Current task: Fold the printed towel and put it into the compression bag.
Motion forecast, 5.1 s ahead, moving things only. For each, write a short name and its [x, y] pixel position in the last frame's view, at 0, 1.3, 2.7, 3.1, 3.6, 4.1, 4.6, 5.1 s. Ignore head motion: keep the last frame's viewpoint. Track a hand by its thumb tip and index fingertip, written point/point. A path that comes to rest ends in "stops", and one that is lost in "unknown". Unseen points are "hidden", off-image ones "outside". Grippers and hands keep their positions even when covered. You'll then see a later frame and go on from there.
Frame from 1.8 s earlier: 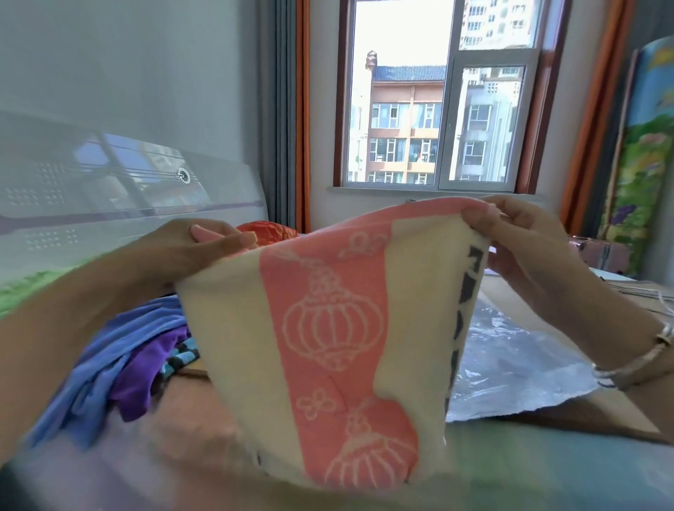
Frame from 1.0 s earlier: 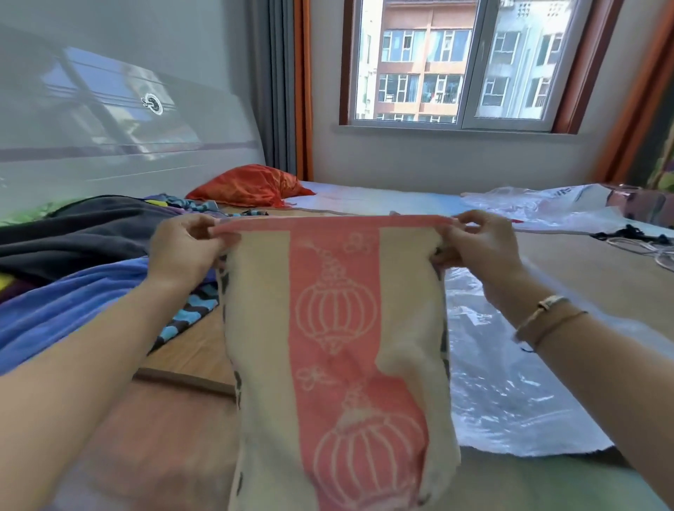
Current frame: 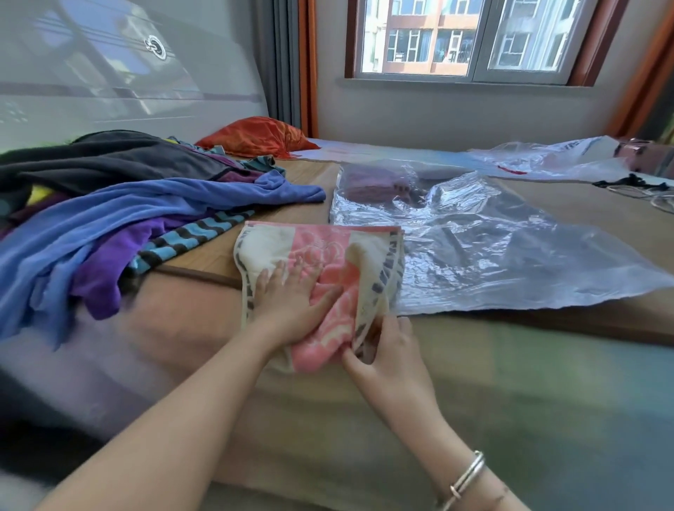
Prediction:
cream and pink printed towel: [319, 295] [317, 315] [319, 268] [321, 266] [325, 274] [325, 272] [289, 284] [302, 259]
left hand: [337, 288]/[320, 253] [206, 326]/[206, 328] [184, 236]/[189, 244] [236, 206]/[228, 233] [322, 252]/[318, 245] [291, 250]/[289, 249] [252, 251]/[240, 269] [299, 224]/[277, 194]
right hand: [339, 342]/[365, 318] [436, 319]/[456, 337] [463, 205]/[453, 228] [404, 205]/[410, 226] [388, 255]/[403, 257] [356, 182]/[362, 182] [270, 256]/[267, 231] [337, 236]/[282, 159]

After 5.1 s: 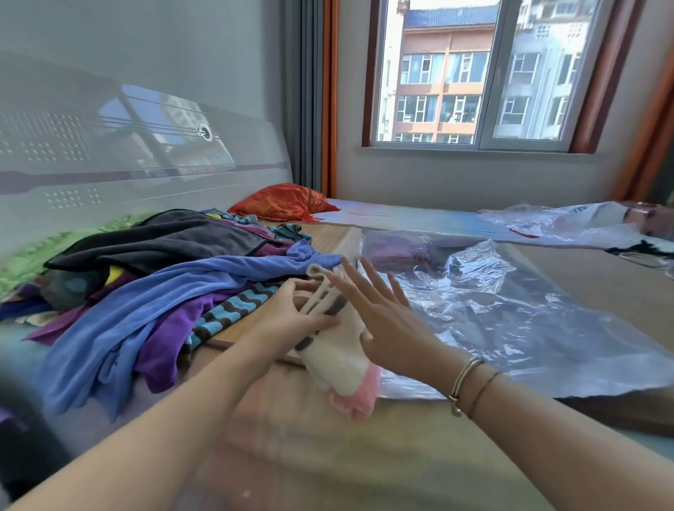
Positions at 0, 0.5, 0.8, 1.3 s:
cream and pink printed towel: [342, 348] [519, 397] [553, 411] [536, 412]
clear plastic compression bag: [495, 311] [495, 311] [495, 311] [480, 310]
left hand: [340, 318]/[321, 289] [516, 356]/[493, 297] [482, 401]/[471, 324] [445, 392]/[432, 373]
right hand: [372, 327]/[329, 266] [523, 369]/[525, 340] [548, 368]/[529, 340] [549, 400]/[530, 376]

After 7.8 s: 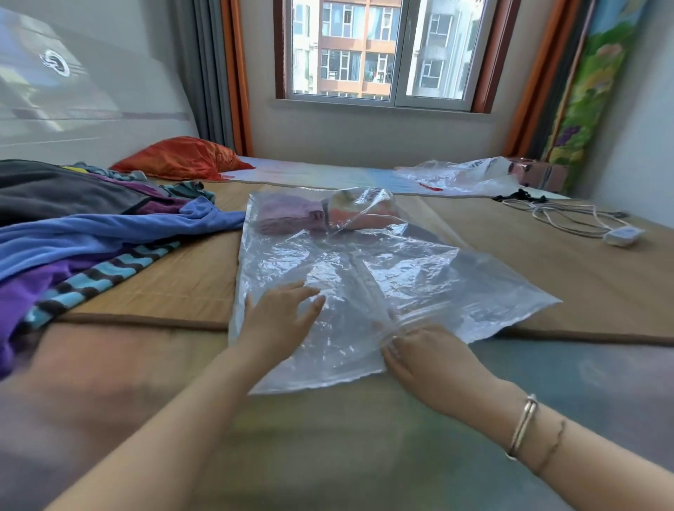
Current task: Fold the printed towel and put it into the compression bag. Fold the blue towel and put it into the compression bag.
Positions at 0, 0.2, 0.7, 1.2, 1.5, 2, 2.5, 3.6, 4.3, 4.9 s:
blue towel: [90, 234] [90, 234] [90, 234] [90, 234] outside [185, 304] [219, 325] [164, 266] [297, 271] [287, 274]
clear plastic compression bag: [358, 279] [401, 284] stops
left hand: [323, 292]/[323, 286] [282, 303]/[286, 299] [88, 291]/[97, 279] [4, 306]/outside [3, 291]/[2, 274] [155, 300]/[138, 279] [194, 315]/[182, 313] [5, 162]/[46, 156] outside [155, 140]/[143, 117]
right hand: [381, 339]/[388, 345] [378, 365]/[394, 382] [169, 283]/[174, 286] [88, 254]/[83, 263] [106, 242]/[102, 240] [268, 227]/[281, 249] [300, 287]/[300, 287] [350, 114]/[341, 117] [483, 60]/[508, 55] [379, 164]/[392, 145]

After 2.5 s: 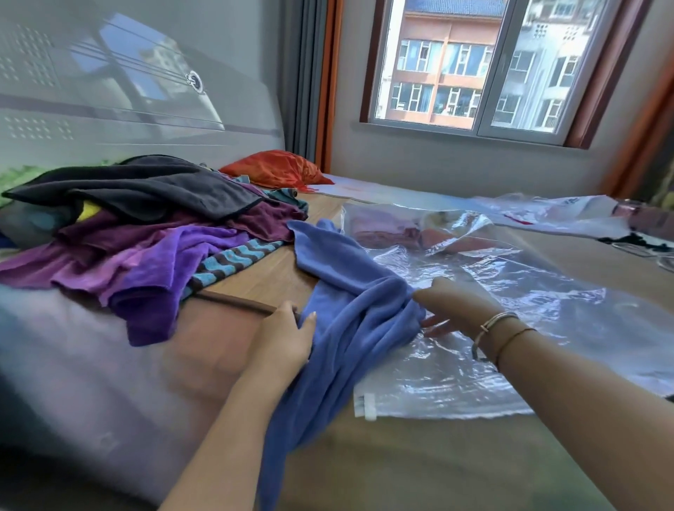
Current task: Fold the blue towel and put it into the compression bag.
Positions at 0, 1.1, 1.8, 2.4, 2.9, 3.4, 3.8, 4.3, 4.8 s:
blue towel: [342, 327] [375, 252] [544, 274] [418, 285] [388, 325] [389, 325] [388, 325] [393, 326] [386, 322]
left hand: [314, 312]/[299, 309] [258, 139]/[280, 138] outside [311, 142]/[305, 120] [381, 275]/[382, 272] [474, 347]/[479, 349] [494, 352]/[496, 336] [500, 314]/[498, 321] [481, 308]/[482, 307]
right hand: [418, 301]/[419, 301] [551, 121]/[551, 123] outside [521, 184]/[537, 165] [491, 316]/[502, 307] [492, 364]/[472, 344] [512, 358]/[505, 352] [518, 341]/[519, 341] [508, 308]/[516, 314]

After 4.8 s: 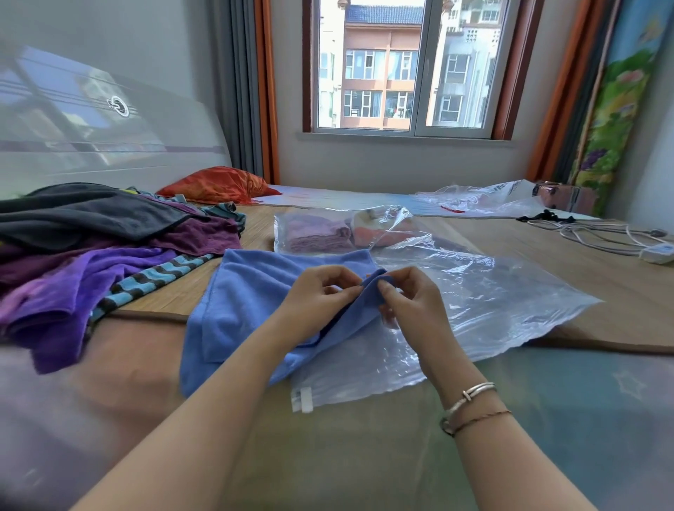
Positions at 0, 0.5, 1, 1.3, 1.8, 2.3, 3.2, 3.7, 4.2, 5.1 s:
blue towel: [274, 311] [292, 303] [289, 307] [286, 302] [305, 289] [263, 203] [292, 300] [297, 327] [304, 334] [231, 333]
left hand: [360, 288]/[362, 287] [291, 315]/[311, 311] [315, 352]/[281, 324] [308, 369]/[279, 356] [224, 318]/[215, 313] [127, 108]/[120, 129] [196, 213]/[193, 203] [172, 339]/[176, 333] [202, 357]/[182, 361] [175, 317]/[199, 340]
right hand: [383, 284]/[386, 288] [405, 279]/[400, 264] [410, 287]/[405, 280] [398, 268]/[399, 263] [408, 264]/[410, 261] [440, 126]/[442, 108] [372, 206]/[363, 200] [415, 295]/[406, 287] [398, 308]/[415, 313] [165, 353]/[168, 351]

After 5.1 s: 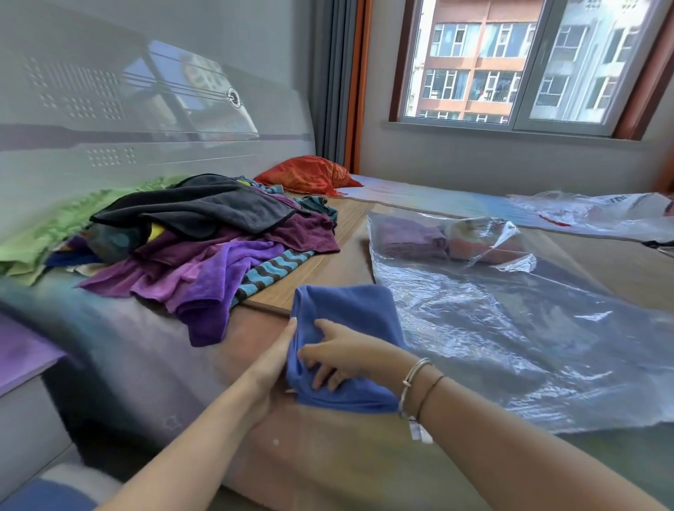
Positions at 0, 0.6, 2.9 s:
blue towel: [348, 342] [459, 363] hidden
clear plastic compression bag: [511, 321] [511, 321] [535, 313]
left hand: [303, 320]/[319, 343] [487, 318]/[467, 294] [406, 324]/[448, 263]
right hand: [301, 356]/[302, 353] [494, 315]/[446, 263] unknown

